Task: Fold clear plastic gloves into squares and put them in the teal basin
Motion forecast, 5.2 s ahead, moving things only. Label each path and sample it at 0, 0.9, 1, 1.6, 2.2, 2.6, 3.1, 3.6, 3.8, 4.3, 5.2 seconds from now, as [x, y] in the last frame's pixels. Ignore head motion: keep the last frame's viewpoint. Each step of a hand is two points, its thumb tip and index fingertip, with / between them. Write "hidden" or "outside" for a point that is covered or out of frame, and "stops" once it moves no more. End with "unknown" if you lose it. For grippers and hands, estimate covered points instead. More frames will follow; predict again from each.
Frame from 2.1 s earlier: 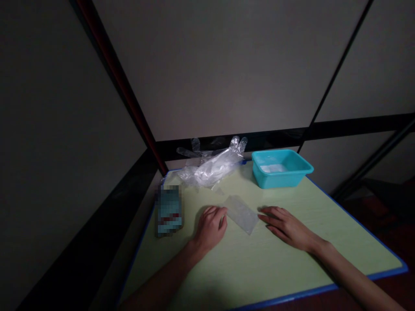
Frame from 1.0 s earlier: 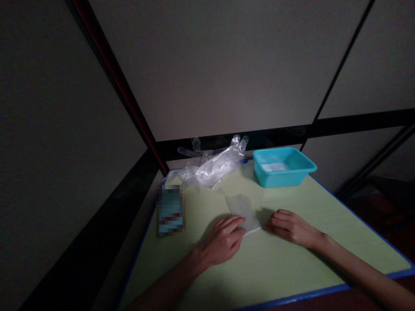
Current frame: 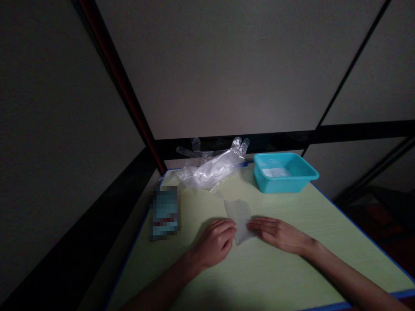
folded clear plastic glove: [240, 222] [242, 216] [241, 215] [240, 210] [237, 211] [236, 212] stops
left hand: [232, 236]/[240, 234] [235, 231]/[237, 227] [232, 225]/[236, 229] [226, 221]/[229, 210] [225, 220]/[221, 201] [225, 216]/[223, 201] [227, 222]/[232, 206] [231, 225]/[235, 207] [229, 225]/[231, 207] [236, 234]/[239, 212] [234, 242]/[241, 218]
right hand: [260, 236]/[250, 233] [251, 208]/[254, 214] [250, 206]/[253, 211] [246, 205]/[248, 201] [249, 199]/[248, 197] [234, 235]/[230, 208] unknown

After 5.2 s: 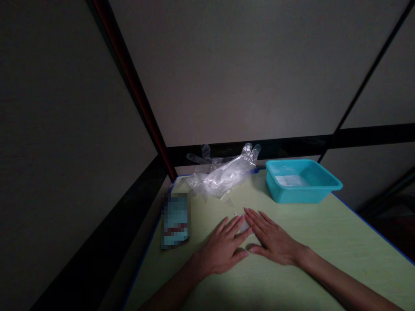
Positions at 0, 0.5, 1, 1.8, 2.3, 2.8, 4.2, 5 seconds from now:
folded clear plastic glove: [246, 224] [246, 224] [247, 225] [247, 224] [247, 224] [248, 225] [250, 229] [255, 233]
left hand: [248, 256]/[255, 230] [248, 258]/[254, 230] [245, 257]/[250, 225] [249, 259]/[251, 227] [248, 258]/[251, 228] [243, 255]/[243, 216] [242, 233]/[246, 235] [246, 226]/[240, 232]

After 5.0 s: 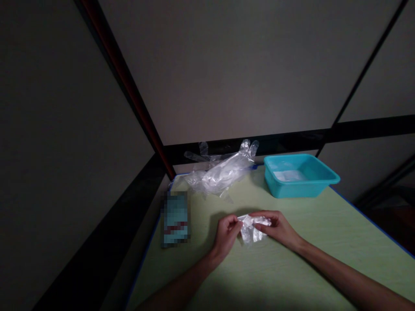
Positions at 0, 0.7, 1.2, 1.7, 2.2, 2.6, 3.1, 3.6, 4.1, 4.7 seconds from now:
left hand: [245, 222]/[240, 228] [242, 219]/[240, 227] [242, 216]/[242, 226] [244, 219]/[241, 225] [243, 218]/[241, 224] [239, 213]/[240, 225] [241, 216]/[240, 227] [240, 217]/[239, 226] [240, 216]/[240, 226] [243, 217]/[241, 224]

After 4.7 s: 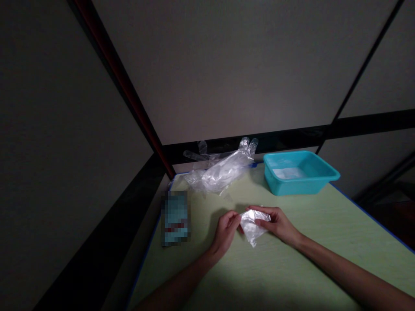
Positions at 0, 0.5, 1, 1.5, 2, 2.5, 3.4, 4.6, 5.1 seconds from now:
folded clear plastic glove: [254, 225] [253, 226] [253, 224] [253, 224] [253, 224] [255, 218] [293, 161] [271, 170] [266, 173]
teal plastic basin: [299, 173] [299, 173] [299, 173] [299, 173] [299, 173] [299, 173] [301, 166] [288, 173] [287, 173]
left hand: [243, 215]/[241, 222] [241, 216]/[238, 224] [242, 215]/[238, 224] [241, 215]/[238, 224] [241, 215]/[238, 224] [240, 213]/[238, 225] [270, 170]/[266, 176] [253, 166]/[254, 164] [252, 165]/[253, 165]
right hand: [255, 223]/[247, 208] [255, 223]/[248, 205] [254, 221]/[248, 211] [254, 222]/[247, 208] [255, 222]/[248, 211] [259, 215]/[252, 209] [295, 156]/[289, 156] [291, 181]/[268, 168] [286, 187]/[267, 179]

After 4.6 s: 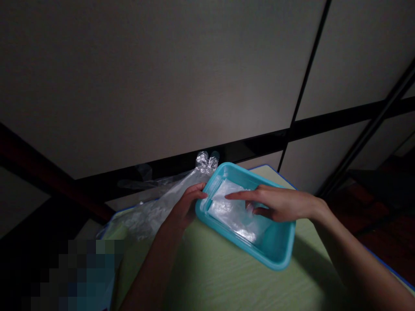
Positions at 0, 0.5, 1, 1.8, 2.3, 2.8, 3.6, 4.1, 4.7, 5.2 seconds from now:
right hand: [259, 211]/[228, 198] [255, 217]/[231, 209] [252, 207]/[249, 214] [243, 214]/[228, 214] [244, 216]/[232, 218] [238, 211]/[228, 220] [242, 221]/[222, 226] [240, 220]/[217, 223] [249, 212]/[235, 217] [249, 213]/[238, 218]

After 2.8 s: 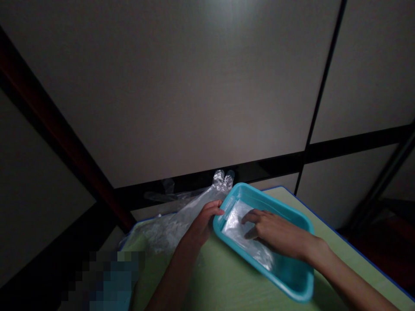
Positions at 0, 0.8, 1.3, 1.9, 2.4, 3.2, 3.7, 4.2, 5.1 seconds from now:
folded clear plastic glove: [240, 223] [241, 222] [241, 221] [239, 222] [240, 221] [255, 217] stops
teal plastic basin: [265, 241] [268, 242] [267, 241] [261, 237] [263, 237] [272, 215] [275, 218] stops
left hand: [224, 213]/[224, 211] [226, 214]/[227, 211] [227, 213]/[226, 211] [222, 211]/[222, 209] [222, 211]/[221, 209] [245, 214]/[243, 215] [239, 218]/[240, 224] [200, 232]/[200, 226] [193, 197]/[194, 195]
right hand: [255, 232]/[244, 240] [258, 243]/[238, 247] [256, 242]/[233, 243] [266, 234]/[252, 239] [266, 235]/[255, 240] [282, 207]/[271, 203] [271, 211]/[260, 207] unknown

